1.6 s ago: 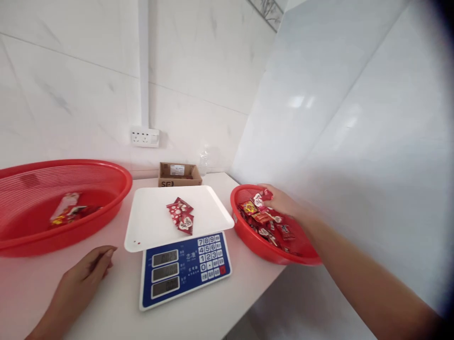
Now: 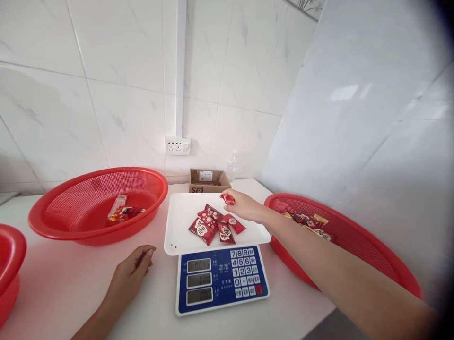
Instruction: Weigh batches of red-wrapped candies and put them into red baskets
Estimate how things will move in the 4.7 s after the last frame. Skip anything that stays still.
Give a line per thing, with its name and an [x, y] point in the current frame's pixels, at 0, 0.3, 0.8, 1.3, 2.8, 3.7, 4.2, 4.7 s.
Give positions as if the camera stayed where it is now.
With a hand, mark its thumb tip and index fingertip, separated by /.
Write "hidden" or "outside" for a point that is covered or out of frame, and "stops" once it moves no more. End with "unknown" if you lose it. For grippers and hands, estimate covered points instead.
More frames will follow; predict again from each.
dark red packet with white label: [213, 212] [213, 212] [213, 212] [213, 212] [207, 207] [231, 204] [302, 261] [277, 257]
puffy bright red candy: [228, 198] [228, 210] [224, 204] hidden hidden [246, 220] [303, 296] [279, 292]
right hand: [226, 208]/[220, 198] [229, 222]/[221, 209] [221, 209]/[214, 201] [218, 243]/[209, 228] [209, 215]/[213, 211] [227, 211]/[229, 210] [315, 267]/[292, 253] [282, 262]/[270, 254]

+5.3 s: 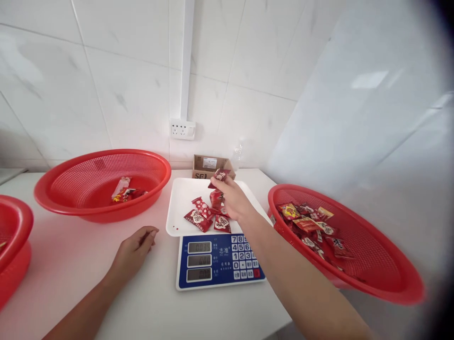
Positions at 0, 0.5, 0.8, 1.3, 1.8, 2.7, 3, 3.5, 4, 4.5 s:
dark red packet with white label: [221, 176] [241, 187] [209, 195] [206, 194] [207, 194] [211, 185] [209, 186] [210, 184] [230, 179] [230, 199]
puffy bright red candy: [216, 200] [209, 201] hidden hidden hidden [210, 196] [209, 197] [208, 196] [221, 192] [216, 198]
right hand: [211, 177]/[213, 176] [223, 191]/[233, 190] [207, 198]/[204, 196] [206, 199]/[203, 198] [206, 200]/[205, 198] [207, 192]/[208, 190] [206, 193]/[208, 190] [206, 190]/[208, 183] [222, 188]/[222, 181] [230, 208]/[230, 204]

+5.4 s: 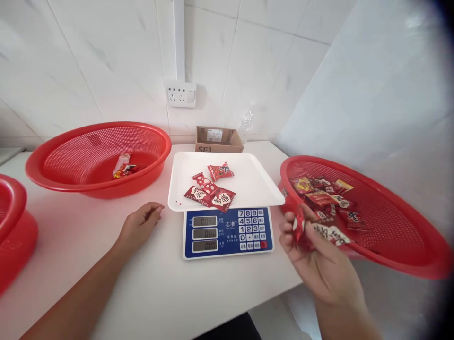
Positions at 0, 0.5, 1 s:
dark red packet with white label: [330, 234] [328, 249] [378, 211]
flat red packet with round logo: [299, 227] [320, 273] hidden
right hand: [303, 221]/[301, 207] [329, 245]/[309, 249] [338, 203]/[369, 195]

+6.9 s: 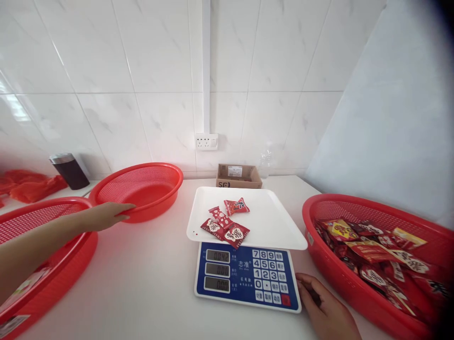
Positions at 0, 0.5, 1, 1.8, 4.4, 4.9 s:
red plastic mesh basket: [138, 192] [148, 188] stops
left hand: [130, 213]/[134, 206] [192, 213]/[194, 199] [224, 225]/[224, 219] [210, 225]/[217, 220] unknown
right hand: [297, 283]/[291, 278] [297, 283]/[291, 278] [298, 283]/[291, 279] [284, 272]/[275, 260] [353, 279]/[350, 237] [379, 246]/[369, 235]

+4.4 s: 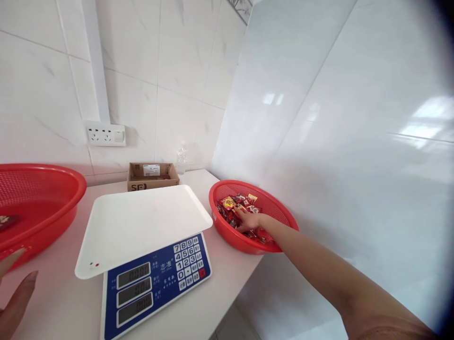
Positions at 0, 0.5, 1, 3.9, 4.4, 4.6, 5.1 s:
dark red candy with white print: hidden [244, 201] [184, 209] [125, 240] stops
flat red packet with round logo: hidden hidden hidden hidden [234, 222] [233, 213] [153, 225]
small dark red candy: hidden hidden hidden hidden hidden [247, 223] [183, 232]
right hand: [236, 234]/[234, 208] [244, 209]/[240, 204] [174, 199]/[175, 193] unknown

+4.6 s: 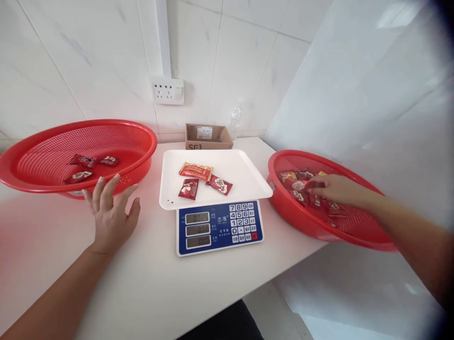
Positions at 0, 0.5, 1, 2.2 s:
flat red packet with round logo: [299, 186] [213, 181] [203, 195] [203, 195]
small dark red candy: [316, 201] [241, 193] [215, 171] [215, 171]
right hand: [309, 187]/[307, 187] [227, 187]/[224, 188] [212, 160]/[212, 144] [293, 200]/[293, 189]

